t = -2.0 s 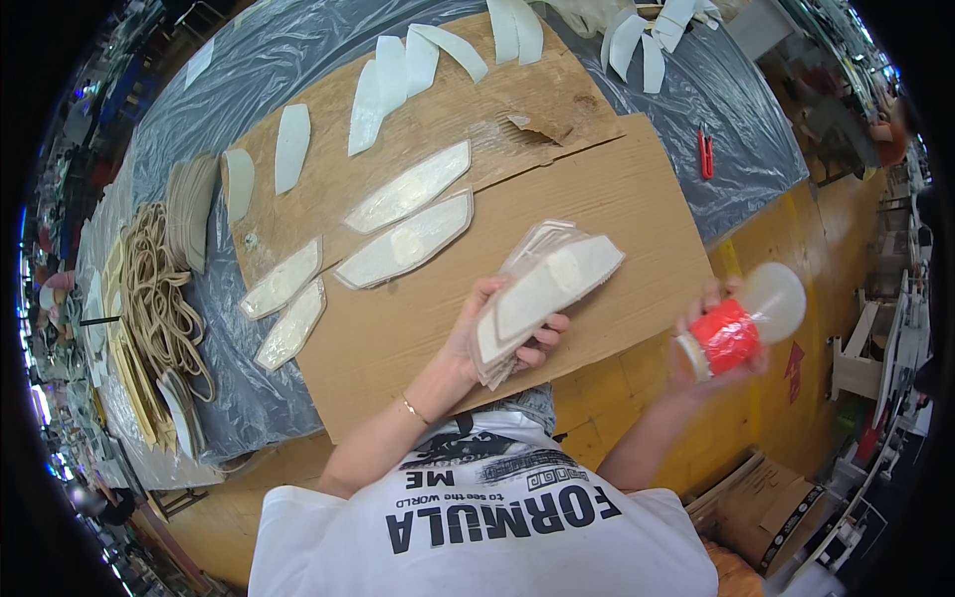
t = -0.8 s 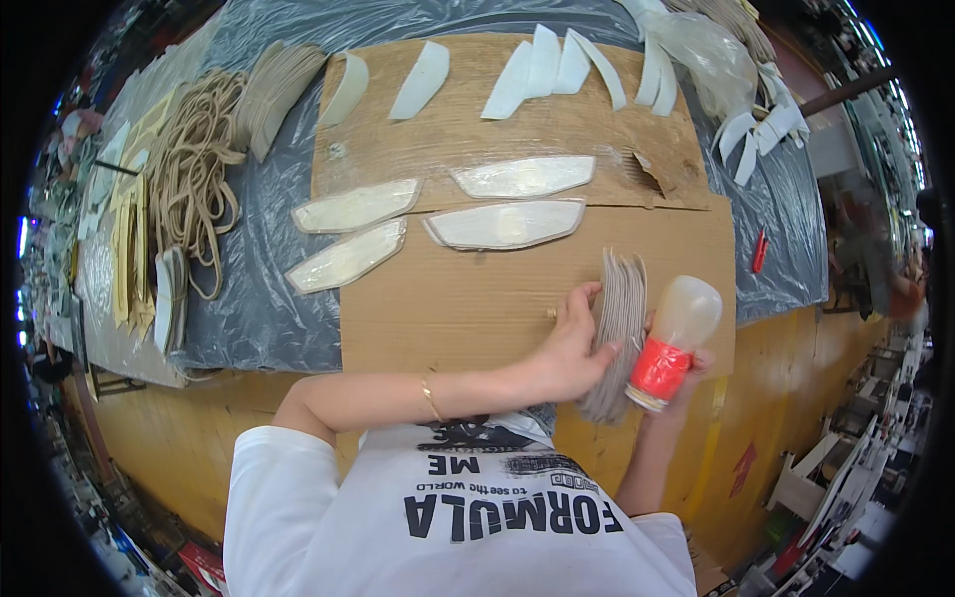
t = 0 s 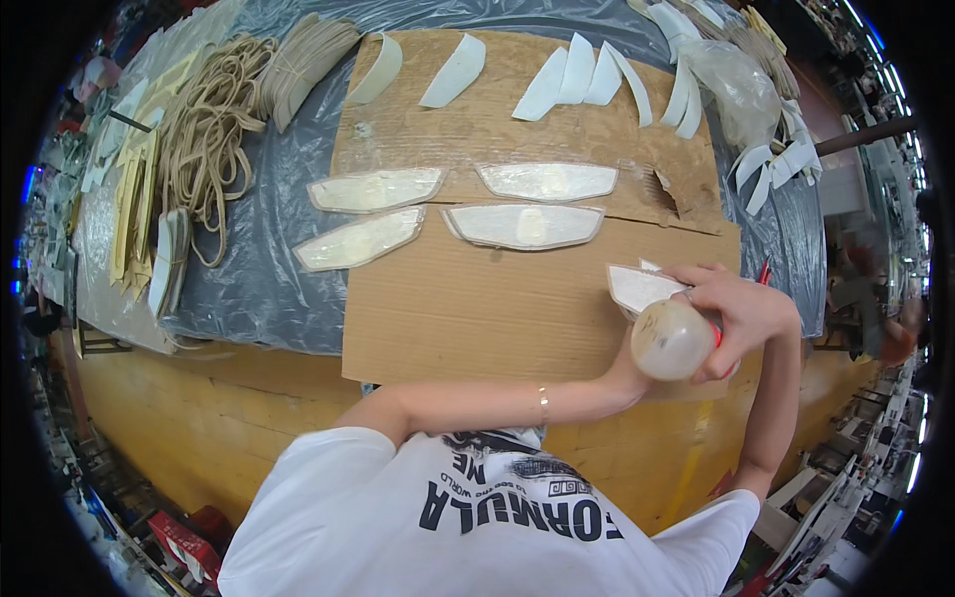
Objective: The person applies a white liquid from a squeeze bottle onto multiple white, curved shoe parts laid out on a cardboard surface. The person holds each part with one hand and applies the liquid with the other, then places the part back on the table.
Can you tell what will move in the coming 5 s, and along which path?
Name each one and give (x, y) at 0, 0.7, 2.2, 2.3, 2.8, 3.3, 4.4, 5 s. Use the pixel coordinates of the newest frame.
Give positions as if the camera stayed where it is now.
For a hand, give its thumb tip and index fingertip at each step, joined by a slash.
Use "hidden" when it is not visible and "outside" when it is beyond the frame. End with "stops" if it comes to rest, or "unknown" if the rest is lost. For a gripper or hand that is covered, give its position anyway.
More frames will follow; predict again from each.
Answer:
translucent squeeze bottle with red band: (675, 340) (781, 360) (653, 258) (615, 257) (573, 239) (604, 319) (656, 273) (646, 294)
stack of white curved shoe parts: (654, 296) (700, 306) stops
white curved shoe part with beige edge: (525, 225) (525, 225) (552, 300) (552, 300) (546, 305) (551, 296) (537, 301) (544, 297)
left hand: (690, 344)/(684, 306) (562, 310)/(557, 253) (509, 340)/(517, 302) (512, 338)/(516, 300) (507, 337)/(517, 302) (508, 336)/(514, 300) (472, 335)/(501, 306) (486, 319)/(501, 287)
right hand: (699, 382)/(668, 325) (761, 337)/(748, 295) (597, 263)/(639, 249) (569, 268)/(608, 249) (555, 258)/(600, 236) (547, 324)/(604, 294) (611, 270)/(651, 258) (598, 283)/(642, 273)

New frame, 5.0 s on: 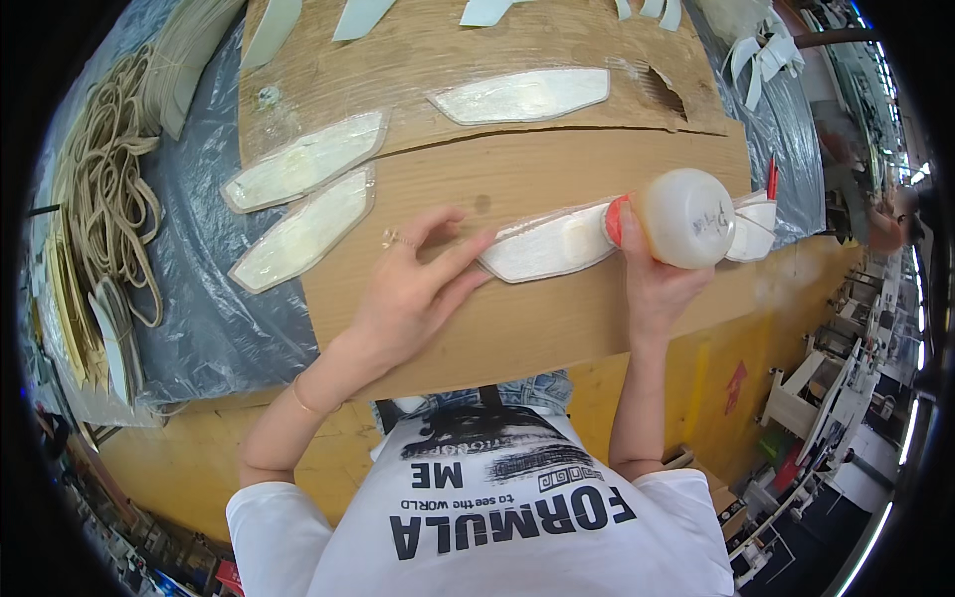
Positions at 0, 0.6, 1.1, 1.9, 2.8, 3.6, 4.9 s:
translucent squeeze bottle with red band: (676, 219) (571, 232) (610, 221) (643, 230) (702, 287) (726, 274) (668, 264)
white curved shoe part with beige edge: (555, 245) (498, 255) (537, 253) (564, 253) (601, 249) (613, 246) (605, 260)
left hand: (486, 286)/(496, 242) (466, 287)/(467, 265) (466, 289)/(469, 264) (499, 292)/(512, 267) (492, 282)/(511, 259) (560, 250)/(552, 234) (562, 299)/(553, 243)
right hand: (615, 213)/(665, 193) (505, 252)/(558, 208) (541, 242)/(600, 193) (591, 238)/(638, 206) (656, 263)/(695, 256) (723, 277)/(722, 251) (642, 265)/(690, 229)

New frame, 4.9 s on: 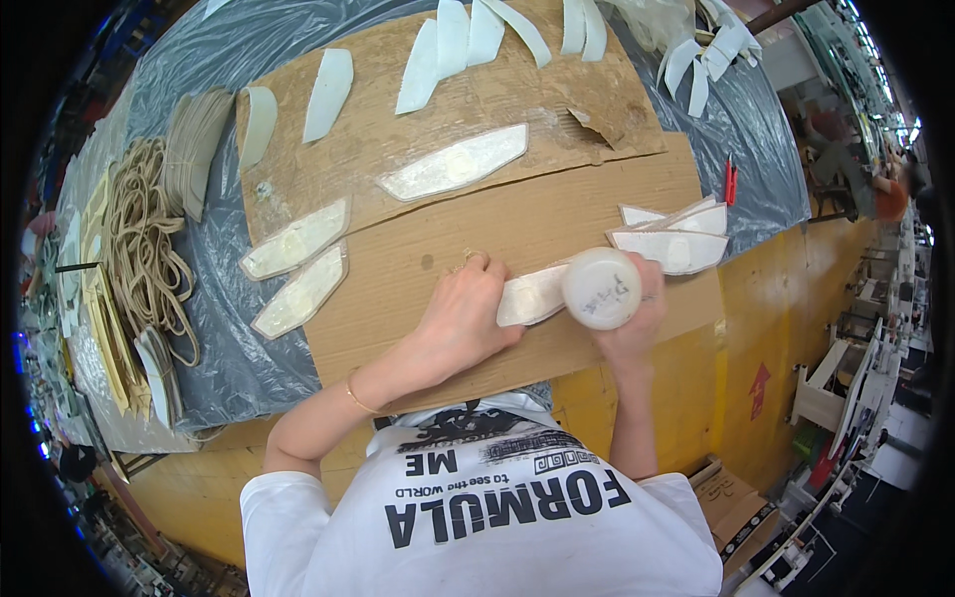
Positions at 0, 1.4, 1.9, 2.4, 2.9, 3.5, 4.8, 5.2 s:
translucent squeeze bottle with red band: (601, 288) (646, 278) (645, 274) (607, 289) (606, 274) (632, 263) (589, 338) (491, 361)
white curved shoe part with beige edge: (549, 291) (243, 200) (268, 199) (262, 193) stops
left hand: (511, 329)/(500, 283) (235, 248)/(218, 201) (264, 234)/(244, 189) (434, 336)/(427, 303) (492, 366)/(492, 324) unknown
right hand: (579, 292)/(617, 254) (655, 287)/(643, 257) (651, 281)/(640, 253) (565, 303)/(605, 264) (561, 288)/(599, 262) (580, 269)/(634, 240) (527, 347)/(576, 313) (475, 355)/(506, 323)

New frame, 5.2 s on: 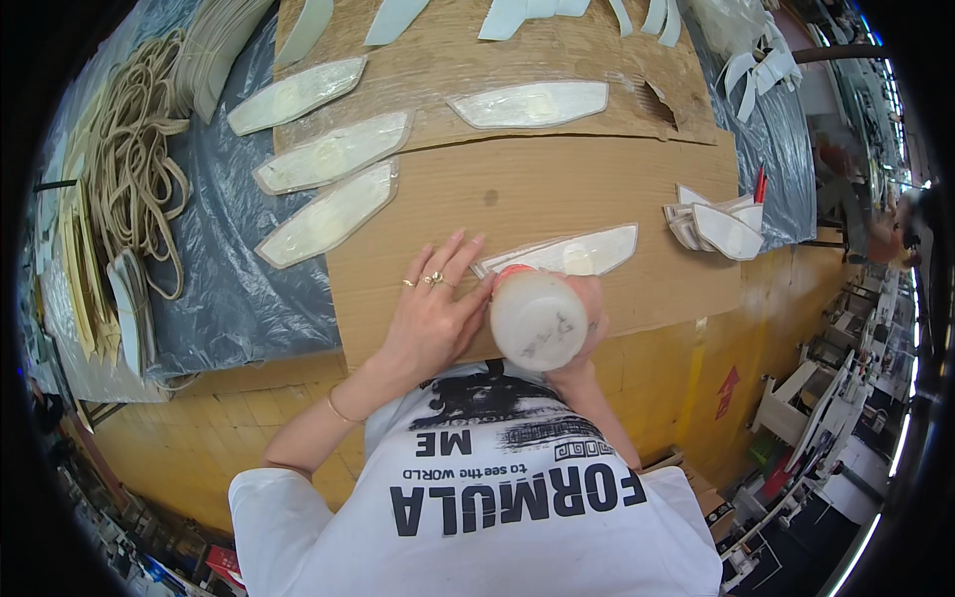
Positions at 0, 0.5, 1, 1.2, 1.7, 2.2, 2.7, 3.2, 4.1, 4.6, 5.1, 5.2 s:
translucent squeeze bottle with red band: (536, 316) (534, 285) (528, 285) (626, 271) (504, 281) (727, 271) (542, 309) (719, 269) (620, 308) (637, 309) (678, 259) (663, 251)
white curved shoe part with beige edge: (564, 255) (585, 246) (594, 249) (555, 266) (596, 251) (554, 260) (561, 249) (568, 237) (567, 245) (393, 257) (341, 293) (341, 295)
left hand: (480, 307)/(491, 280) (477, 313)/(482, 288) (472, 315)/(477, 283) (475, 313)/(479, 281) (470, 312)/(467, 294) (499, 299)/(476, 252) (503, 292)/(516, 246) (520, 266)/(526, 253) (530, 268)/(520, 256) (341, 296)/(340, 296) (349, 341)/(306, 316) (427, 329)/(413, 300)
right hand: (516, 309)/(559, 278) (508, 289)/(552, 249) (504, 296)/(542, 252) (578, 272)/(630, 242) (492, 287)/(525, 237) (722, 259)/(727, 247) (529, 310)/(564, 261) (727, 269)/(710, 244) (637, 330)/(579, 246) (663, 322)/(605, 258) (676, 271)/(670, 230) (628, 263)/(662, 229)

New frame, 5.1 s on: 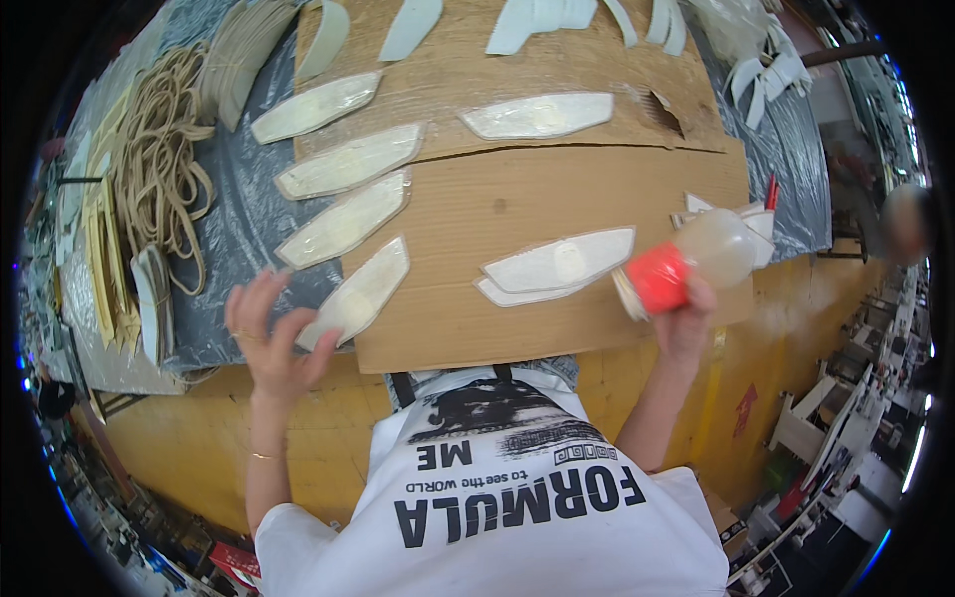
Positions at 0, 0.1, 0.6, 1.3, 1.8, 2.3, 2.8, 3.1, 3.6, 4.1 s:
translucent squeeze bottle with red band: (685, 266) (670, 258) (659, 244) (651, 241) (672, 231) (623, 249) (532, 276) (540, 304) (654, 278) (560, 290)
white curved shoe part with beige edge: (560, 261) (560, 261) (556, 261) (555, 264) (557, 262) (540, 273) (581, 245) (554, 255) (540, 269) (582, 244)
left hand: (361, 340)/(321, 314) (436, 332)/(424, 303) (548, 332)/(535, 278) (543, 335)/(539, 278) (544, 344)/(544, 283) (505, 337)/(493, 283) (487, 334)/(473, 299) (483, 330)/(474, 302) (475, 307)/(468, 288) (504, 262)/(496, 255)
right hand: (682, 278)/(678, 238) (634, 270)/(670, 237) (609, 257)/(650, 230) (595, 250)/(653, 218) (619, 231)/(664, 209) (562, 261)/(617, 225) (488, 292)/(531, 247) (502, 312)/(537, 272) (608, 265)/(665, 253) (526, 307)/(571, 255)

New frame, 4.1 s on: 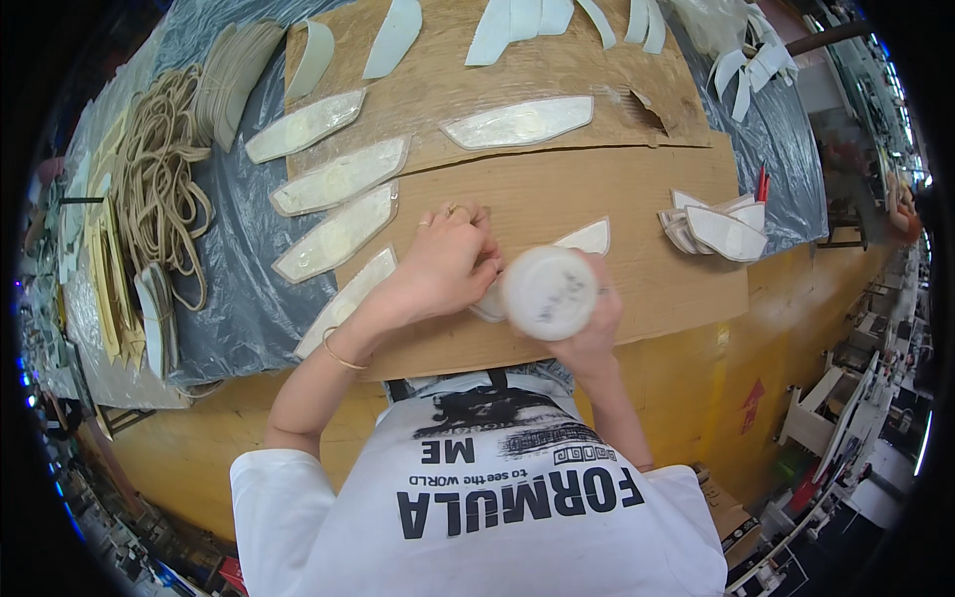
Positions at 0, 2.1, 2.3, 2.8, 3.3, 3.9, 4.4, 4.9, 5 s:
translucent squeeze bottle with red band: (548, 293) (675, 271) (690, 281) (674, 274) (693, 271) (717, 298) (668, 247) (755, 306) (767, 320)
white curved shoe part with beige edge: (567, 246) (530, 257) (542, 244) (539, 255) (542, 136) (671, 163) (690, 147) stops
white curved shoe part with beige edge: (537, 279) (537, 279) (537, 279) (537, 279) (537, 279) (537, 279) (534, 283) (565, 276) (573, 284)
left hand: (493, 268)/(486, 262) (556, 267)/(535, 136) (559, 271)/(555, 153) (558, 266)/(540, 150) (600, 132)/(561, 8) (724, 160)/(751, 93) (520, 320)/(516, 259) (545, 298)/(540, 207) (564, 295)/(553, 200)
right hand: (515, 311)/(556, 258) (693, 275)/(661, 251) (707, 287)/(678, 259) (697, 280)/(662, 252) (717, 281)/(681, 251) (734, 314)/(704, 273) (634, 261)/(668, 227) (768, 311)/(760, 285) (780, 327)/(771, 302)

